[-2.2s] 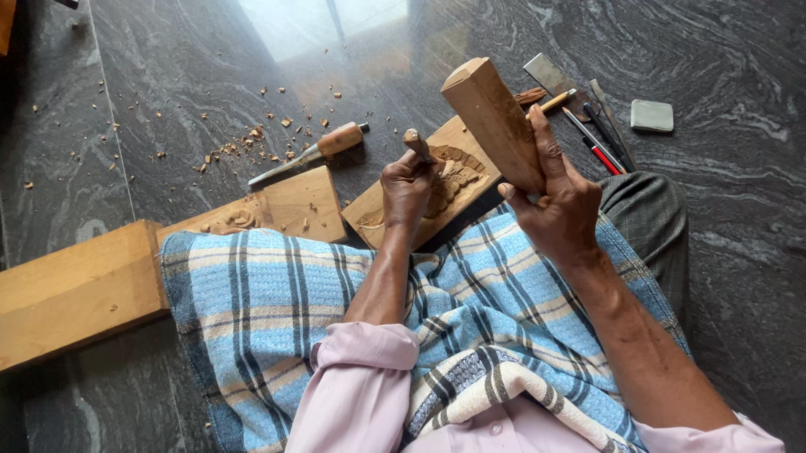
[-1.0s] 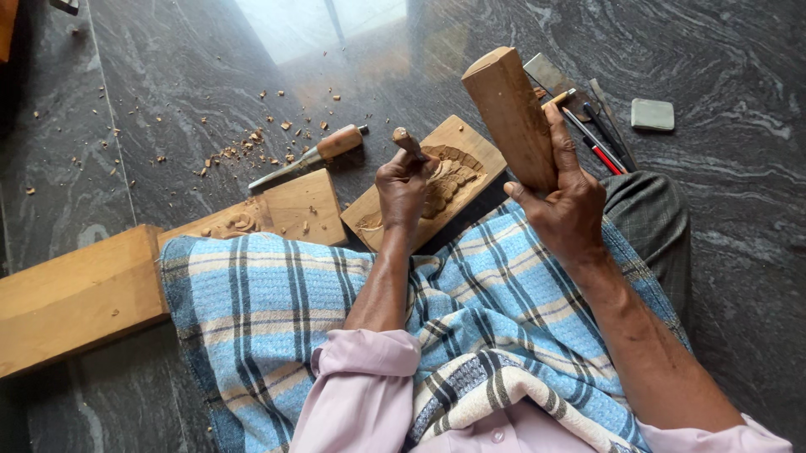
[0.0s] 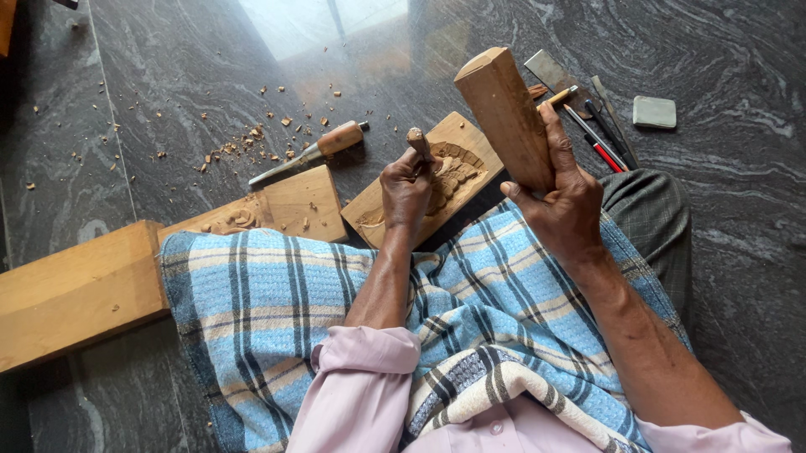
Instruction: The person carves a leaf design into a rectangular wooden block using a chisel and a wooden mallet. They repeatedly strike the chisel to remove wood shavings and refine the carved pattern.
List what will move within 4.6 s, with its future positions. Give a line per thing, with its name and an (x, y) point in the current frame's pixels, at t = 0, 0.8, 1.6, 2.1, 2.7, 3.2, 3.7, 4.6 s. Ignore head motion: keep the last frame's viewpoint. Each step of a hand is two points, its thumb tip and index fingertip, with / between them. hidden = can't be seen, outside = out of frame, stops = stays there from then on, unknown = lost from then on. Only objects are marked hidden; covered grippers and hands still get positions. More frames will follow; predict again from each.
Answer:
wooden block mallet: (508, 120) (459, 156) (496, 132) (490, 136) (468, 147) (494, 136) stops
small wooden-handled carving chisel: (423, 150) (428, 171) (410, 154) (418, 155) (403, 161) (394, 157) (386, 156) (392, 152)
left hand: (434, 160)/(440, 159) (434, 170)/(442, 169) (426, 163)/(430, 158) (431, 165)/(435, 159) (411, 169)/(414, 151) (417, 164)/(415, 163) (407, 162)/(407, 162) (413, 165)/(414, 163)
right hand: (502, 184)/(550, 109) (492, 189)/(503, 144) (498, 190)/(536, 115) (492, 194)/(528, 121) (490, 193)/(504, 124) (496, 195)/(527, 118) stops

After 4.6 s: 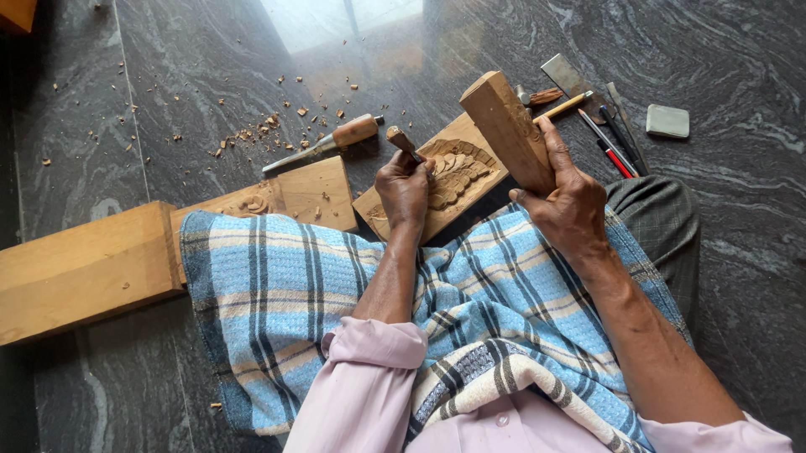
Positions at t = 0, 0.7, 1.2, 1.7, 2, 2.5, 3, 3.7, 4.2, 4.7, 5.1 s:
wooden block mallet: (510, 133) (509, 127) (463, 101) (504, 120) (503, 121) (502, 124) (431, 127) (475, 73) (434, 76) (423, 138) (480, 122)
small wooden-handled carving chisel: (408, 147) (411, 145) (423, 148) (386, 155) (394, 152) (398, 152) (411, 160) (405, 154) (402, 155) (412, 171) (376, 173)
left hand: (428, 161)/(429, 159) (430, 159)/(431, 161) (434, 159)/(437, 165) (408, 163)/(408, 162) (419, 161)/(418, 158) (420, 162)/(421, 160) (427, 164)/(427, 164) (423, 164)/(424, 165) (422, 166)/(423, 164) (425, 168)/(426, 167) (401, 169)/(397, 167)
right hand: (510, 192)/(546, 117) (507, 187)/(550, 110) (486, 137)/(496, 72) (502, 178)/(538, 103) (504, 180)/(538, 104) (501, 180)/(534, 108) (484, 145)/(448, 101) (487, 134)/(530, 63) (452, 129)/(484, 54) (469, 155)/(438, 112) (498, 169)/(515, 101)

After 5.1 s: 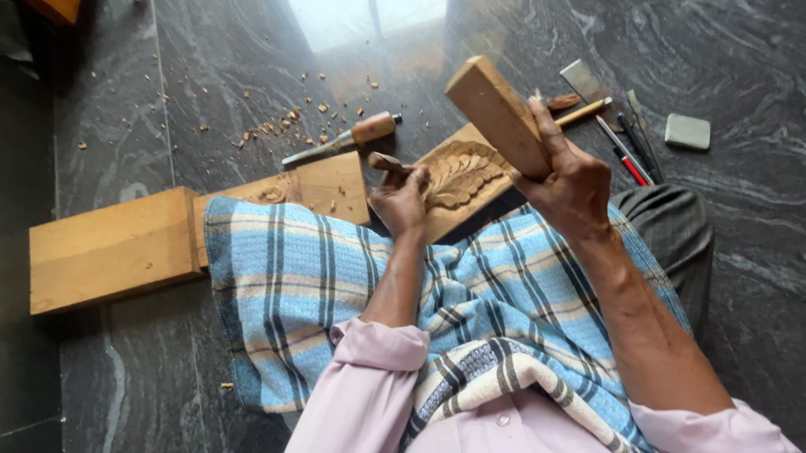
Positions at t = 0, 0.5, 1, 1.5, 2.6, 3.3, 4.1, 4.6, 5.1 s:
wooden block mallet: (501, 118) (498, 117) (499, 82) (497, 109) (497, 116) (496, 112) (497, 125) (487, 116) (501, 121)
small wooden-handled carving chisel: (395, 167) (405, 161) (434, 153) (400, 155) (410, 154) (424, 158) (412, 157) (443, 160) (416, 159)
left hand: (420, 164)/(416, 162) (430, 165)/(428, 164) (441, 163)/(447, 158) (422, 159)/(422, 156) (433, 163)/(433, 160) (430, 166)/(430, 162) (430, 163)/(430, 161) (443, 163)/(452, 167) (431, 167)/(432, 162)
right hand: (517, 166)/(537, 98) (507, 170)/(534, 98) (513, 134)/(557, 74) (507, 162)/(536, 89) (504, 171)/(531, 98) (504, 171)/(538, 100) (501, 178)/(531, 108) (495, 165)/(542, 109) (505, 172)/(536, 100)

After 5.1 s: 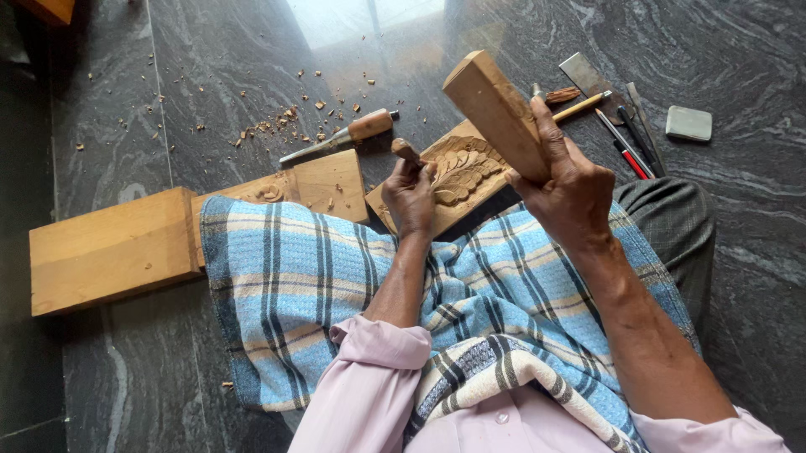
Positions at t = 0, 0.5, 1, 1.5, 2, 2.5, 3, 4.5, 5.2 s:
wooden block mallet: (499, 118) (487, 117) (488, 125) (484, 128) (473, 118) (464, 143) (481, 130) stops
small wooden-handled carving chisel: (413, 157) (427, 155) (397, 158) (413, 157) (434, 161) (429, 168) (406, 164) (392, 169) (412, 165)
left hand: (429, 165)/(430, 160) (441, 164)/(442, 163) (416, 160)/(416, 157) (427, 166)/(432, 163) (435, 164)/(443, 159) (434, 169)/(438, 167) (423, 169)/(424, 169) (410, 170)/(408, 167) (421, 171)/(422, 167)
right hand: (503, 170)/(534, 97) (494, 170)/(530, 103) (501, 177)/(526, 107) (494, 182)/(517, 111) (480, 172)/(527, 103) (486, 185)/(491, 126) (491, 184)/(514, 114) (492, 178)/(517, 114) (485, 182)/(511, 114)

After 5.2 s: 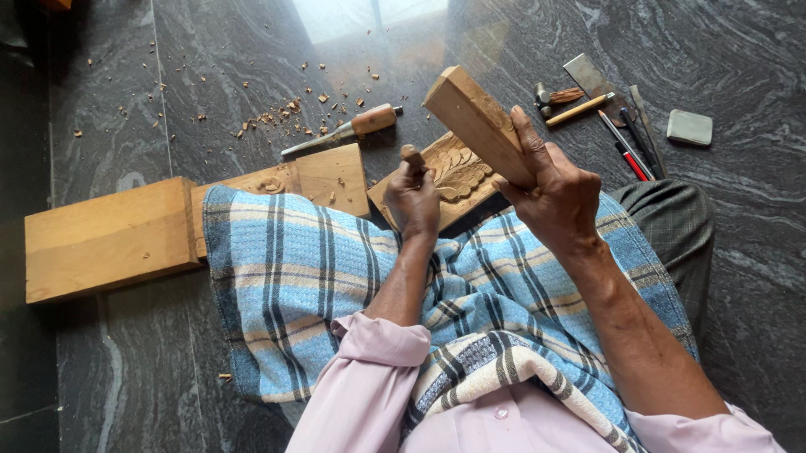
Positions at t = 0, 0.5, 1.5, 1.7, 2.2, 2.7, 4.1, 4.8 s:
wooden block mallet: (482, 128) (444, 149) (537, 136) (540, 135) (546, 138) (558, 137) (557, 141) (547, 139)
small wooden-handled carving chisel: (417, 164) (426, 175) (391, 140) (393, 151) (394, 158) (401, 154) (403, 174) (403, 172)
left hand: (426, 170)/(427, 165) (435, 174)/(440, 160) (415, 137)/(408, 135) (422, 151)/(415, 147) (411, 155)/(412, 153) (422, 156)/(415, 145) (429, 181)/(424, 177) (429, 179)/(426, 177)
right hand: (490, 181)/(518, 113) (469, 184)/(478, 133) (516, 169)/(527, 143) (519, 165)/(532, 139) (523, 165)/(536, 143) (534, 166)/(544, 148) (528, 170)/(542, 149) (522, 174)/(546, 136)

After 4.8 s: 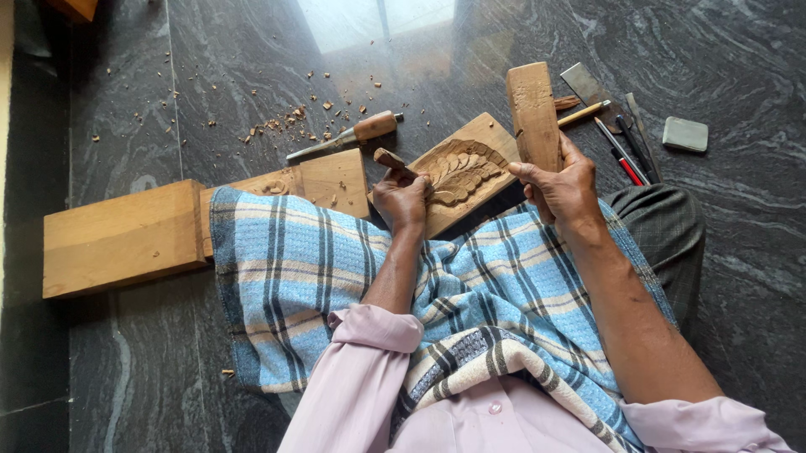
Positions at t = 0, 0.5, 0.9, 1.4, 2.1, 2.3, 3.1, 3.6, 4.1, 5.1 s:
wooden block mallet: (536, 132) (499, 103) (439, 135) (480, 120) (466, 108) (472, 117) (471, 118) (442, 135) (465, 123) (468, 116)
small wooden-handled carving chisel: (399, 166) (419, 167) (423, 169) (409, 164) (411, 161) (412, 162) (412, 160) (423, 165) (420, 160) (418, 161)
left hand: (425, 173)/(421, 170) (430, 176)/(435, 176) (431, 178)/(435, 172) (425, 176)/(426, 173) (427, 171)/(428, 169) (429, 168)/(431, 168) (430, 168)/(431, 166) (434, 169)/(438, 160) (434, 166)/(434, 160) (437, 163)/(439, 162)
right hand: (512, 165)/(537, 130) (497, 157)/(545, 93) (460, 169)/(468, 118) (495, 171)/(510, 103) (492, 153)/(506, 95) (492, 169)/(504, 102) (489, 165)/(500, 103) (468, 159)/(463, 116) (486, 170)/(495, 107) (489, 164)/(505, 100)

